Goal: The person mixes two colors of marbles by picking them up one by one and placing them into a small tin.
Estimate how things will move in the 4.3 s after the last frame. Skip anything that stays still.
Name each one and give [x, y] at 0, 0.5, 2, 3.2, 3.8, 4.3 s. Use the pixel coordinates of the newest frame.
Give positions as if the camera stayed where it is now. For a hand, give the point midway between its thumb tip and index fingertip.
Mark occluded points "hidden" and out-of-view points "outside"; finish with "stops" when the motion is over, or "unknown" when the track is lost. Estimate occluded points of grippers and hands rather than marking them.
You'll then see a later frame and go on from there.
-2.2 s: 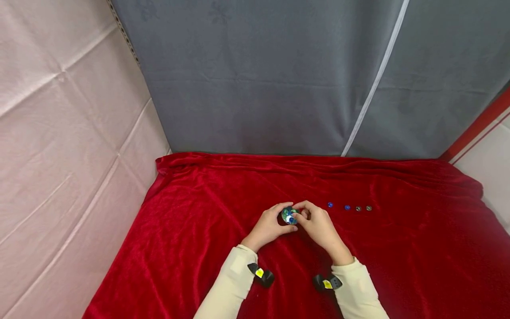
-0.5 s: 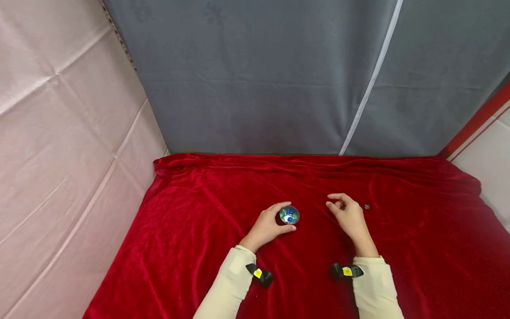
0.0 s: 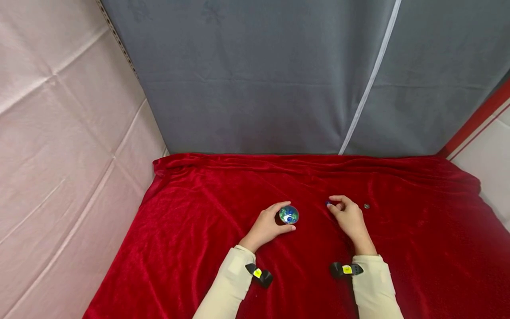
blue glass marble: [328, 203] [329, 203] [328, 202] [305, 202] [294, 208] hidden
right hand: [331, 203] [331, 203] [330, 202] [307, 203] [294, 210] [294, 211]

